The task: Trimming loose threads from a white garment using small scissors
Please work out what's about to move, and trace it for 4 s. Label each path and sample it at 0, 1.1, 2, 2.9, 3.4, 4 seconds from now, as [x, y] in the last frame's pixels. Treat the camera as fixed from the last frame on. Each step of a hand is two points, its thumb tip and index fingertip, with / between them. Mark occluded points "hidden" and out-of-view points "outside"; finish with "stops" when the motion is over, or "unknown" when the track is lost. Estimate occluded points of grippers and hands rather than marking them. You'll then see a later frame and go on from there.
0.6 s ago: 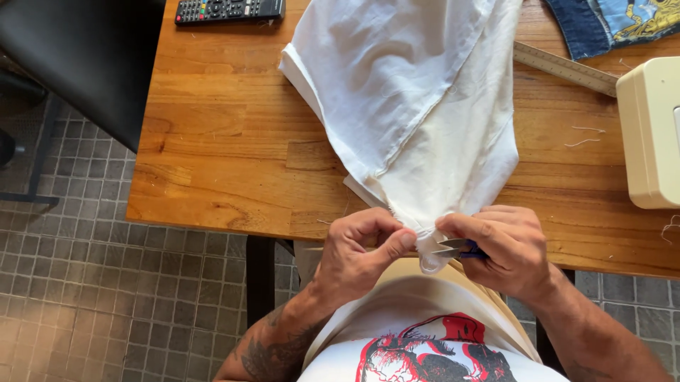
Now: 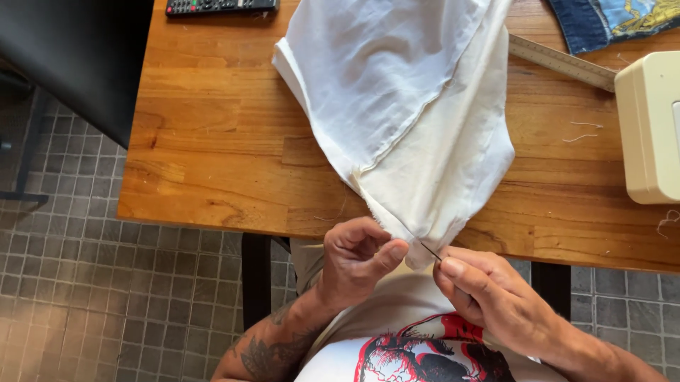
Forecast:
white garment: [409, 101] [399, 106] [386, 117] [385, 24] outside outside
small blue-handled thread scissors: [439, 258] [435, 253] [426, 245] [408, 135] [386, 81] [356, 73]
left hand: [404, 248]/[386, 250] [399, 245]/[388, 235] [407, 247]/[400, 207] [381, 120]/[371, 61] [365, 71]/[357, 7] [342, 73]/[331, 9]
right hand: [443, 261]/[462, 300] [441, 256]/[450, 295] [431, 252]/[450, 289] [413, 131]/[429, 169] [392, 76]/[408, 113] [361, 73]/[376, 101]

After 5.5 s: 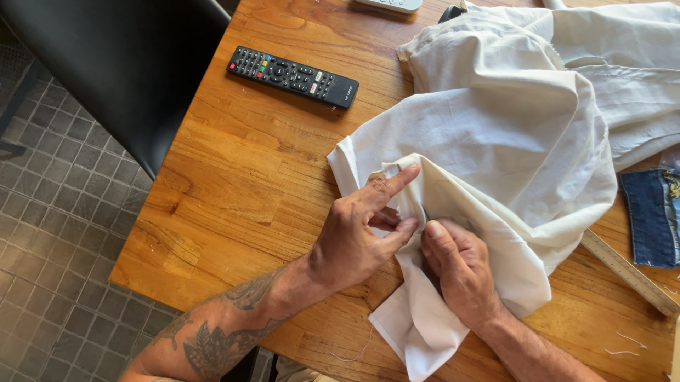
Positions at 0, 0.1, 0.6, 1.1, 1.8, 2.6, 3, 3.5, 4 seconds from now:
white garment: [499, 170] [503, 166] [497, 135] [490, 130] [491, 127] [497, 121] stops
small blue-handled thread scissors: [426, 220] [425, 209] [419, 158] [432, 162] [415, 150] [412, 135] [397, 171] [393, 171] [398, 166]
left hand: [414, 223]/[415, 168] [414, 217]/[413, 162] [403, 175]/[401, 120] [401, 168]/[395, 162] [389, 158]/[375, 152] [379, 148]/[378, 163] [366, 139]/[364, 156] [363, 136]/[363, 151] [386, 151]/[379, 155]
right hand: [433, 227]/[438, 258] [444, 221]/[440, 248] [392, 153]/[396, 155] [408, 159]/[412, 168] [401, 145]/[395, 155] [409, 145]/[404, 159] [404, 160]/[392, 186] [396, 161]/[388, 189] [402, 157]/[394, 184]

